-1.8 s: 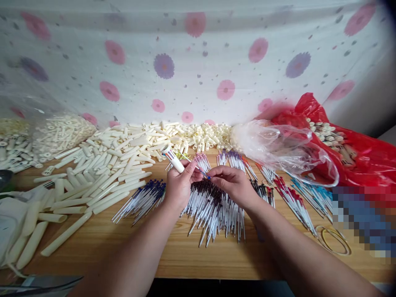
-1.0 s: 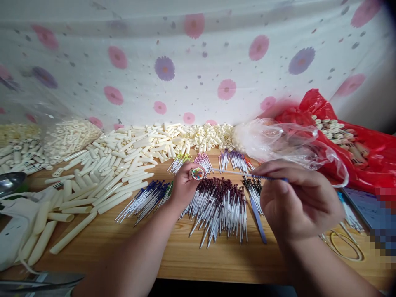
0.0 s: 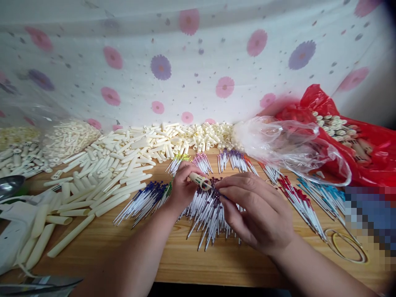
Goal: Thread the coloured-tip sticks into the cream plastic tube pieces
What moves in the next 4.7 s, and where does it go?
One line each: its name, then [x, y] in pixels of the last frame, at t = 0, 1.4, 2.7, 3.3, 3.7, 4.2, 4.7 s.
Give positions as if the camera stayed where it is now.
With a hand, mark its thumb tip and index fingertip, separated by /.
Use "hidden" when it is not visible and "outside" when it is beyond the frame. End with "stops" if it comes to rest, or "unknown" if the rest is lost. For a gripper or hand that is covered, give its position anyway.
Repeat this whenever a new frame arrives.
cream plastic tube with coloured sticks inside: [199, 181] [200, 176] [189, 178] [212, 215] [200, 197] [208, 204] [208, 203]
left hand: [204, 177]/[203, 179] [199, 182]/[197, 171] [203, 182]/[198, 185] [227, 217]/[214, 218] [217, 194]/[208, 202] [224, 199]/[213, 207] [220, 199]/[210, 206]
right hand: [225, 199]/[217, 200] [218, 181]/[213, 181] [224, 170]/[222, 167] [246, 147]/[246, 149] [272, 168]/[275, 171] [278, 182]/[271, 183] [198, 154]/[195, 155]

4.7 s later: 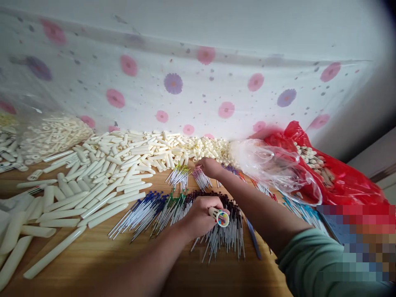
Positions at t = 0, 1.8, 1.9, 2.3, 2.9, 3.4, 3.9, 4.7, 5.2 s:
cream plastic tube with coloured sticks inside: [218, 216] [205, 199] [205, 198] [206, 199] [208, 199] [202, 187] [202, 188] [205, 198] [209, 199]
left hand: [230, 212]/[219, 219] [220, 195]/[214, 204] [220, 195]/[214, 204] [220, 196]/[213, 203] [221, 197]/[215, 205] [223, 194]/[219, 198] [220, 192]/[218, 192] [223, 198]/[219, 199] [221, 197]/[218, 199]
right hand: [201, 166]/[198, 167] [269, 158]/[269, 157] [267, 162]/[267, 161] [258, 173]/[258, 170] [258, 169]/[257, 165] [228, 190]/[224, 189] [233, 183]/[230, 182] [228, 196]/[230, 200] [228, 193]/[228, 196]

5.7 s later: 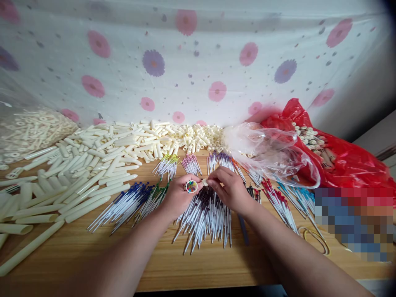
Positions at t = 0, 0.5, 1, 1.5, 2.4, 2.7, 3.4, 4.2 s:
cream plastic tube with coloured sticks inside: [191, 186] [189, 185] [190, 185] [194, 195] [189, 184] [192, 186] [195, 186] [203, 179]
small cream plastic end cap: [204, 182] [205, 181] [205, 182] [205, 181] [228, 175] [208, 195] [202, 187] [210, 167]
left hand: [203, 185]/[200, 188] [204, 185]/[200, 189] [202, 185]/[199, 188] [203, 185]/[200, 189] [196, 180]/[197, 183] [198, 185]/[200, 186] [196, 186]/[198, 190] [212, 187]/[211, 187]
right hand: [210, 180]/[211, 183] [209, 180]/[210, 183] [210, 179]/[210, 183] [210, 180]/[210, 184] [232, 181]/[235, 181] [216, 203]/[212, 202] [210, 189]/[205, 189] [213, 175]/[214, 165]

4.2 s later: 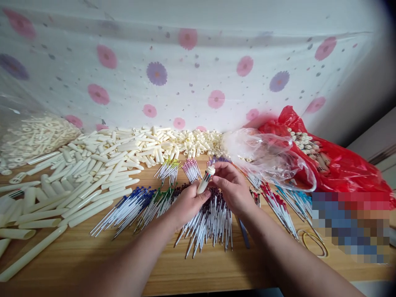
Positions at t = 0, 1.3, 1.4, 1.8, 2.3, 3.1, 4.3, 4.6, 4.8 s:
cream plastic tube with coloured sticks inside: [204, 182] [214, 195] [232, 188] [305, 127] hidden hidden hidden hidden hidden
small cream plastic end cap: [211, 171] [226, 184] [258, 175] hidden hidden hidden hidden hidden hidden
plain cream plastic tube: hidden hidden hidden hidden hidden hidden hidden [171, 157] [191, 187]
left hand: [213, 191]/[212, 190] [217, 205]/[216, 205] [212, 194]/[214, 189] [201, 181]/[202, 185] [207, 188]/[206, 194] [203, 194]/[204, 201] [190, 184]/[191, 192] [178, 179]/[171, 166] [199, 188]/[199, 181]
right hand: [214, 178]/[215, 169] [229, 192]/[225, 184] [263, 185]/[259, 176] [317, 131]/[321, 130] [288, 127]/[287, 128] [196, 148]/[198, 144] [152, 164]/[154, 161] [176, 154]/[175, 153] [192, 181]/[191, 182]

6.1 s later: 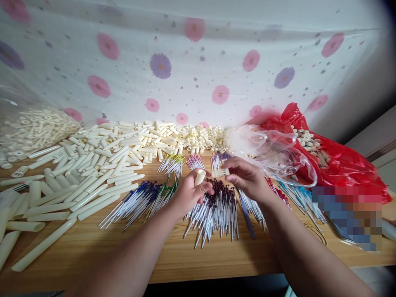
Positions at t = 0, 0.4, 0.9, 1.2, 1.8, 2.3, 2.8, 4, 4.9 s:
plain cream plastic tube: [200, 177] [208, 180] [204, 180] stops
left hand: [212, 182]/[210, 177] [211, 180]/[214, 177] [209, 182]/[213, 175] [208, 182]/[211, 176] [206, 181]/[207, 175] stops
right hand: [225, 179]/[221, 171] [226, 180]/[221, 173] [220, 177]/[226, 182] [222, 173]/[225, 183] [218, 174]/[220, 180] [218, 174]/[221, 183] [215, 176]/[215, 176] [214, 178]/[216, 181] [216, 171]/[220, 182]

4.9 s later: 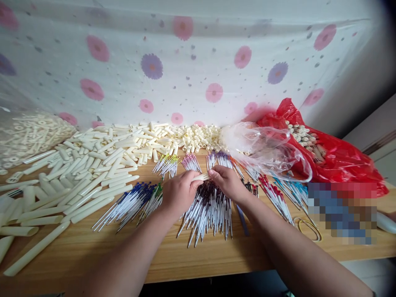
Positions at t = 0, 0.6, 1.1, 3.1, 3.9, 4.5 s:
plain cream plastic tube: [197, 178] [199, 180] [205, 192] [145, 162] [195, 178] [197, 177]
slotted cream plastic tube piece: [205, 177] [207, 178] [211, 189] [141, 153] [200, 167] [200, 167]
left hand: [199, 180]/[198, 180] [202, 181]/[201, 181] [210, 188]/[210, 200] [153, 156]/[155, 162] [208, 183]/[203, 187] [210, 183]/[206, 187]
right hand: [208, 171]/[213, 181] [210, 174]/[214, 182] [212, 182]/[218, 188] [180, 162]/[179, 164] [218, 175]/[216, 170] [212, 180]/[212, 179]

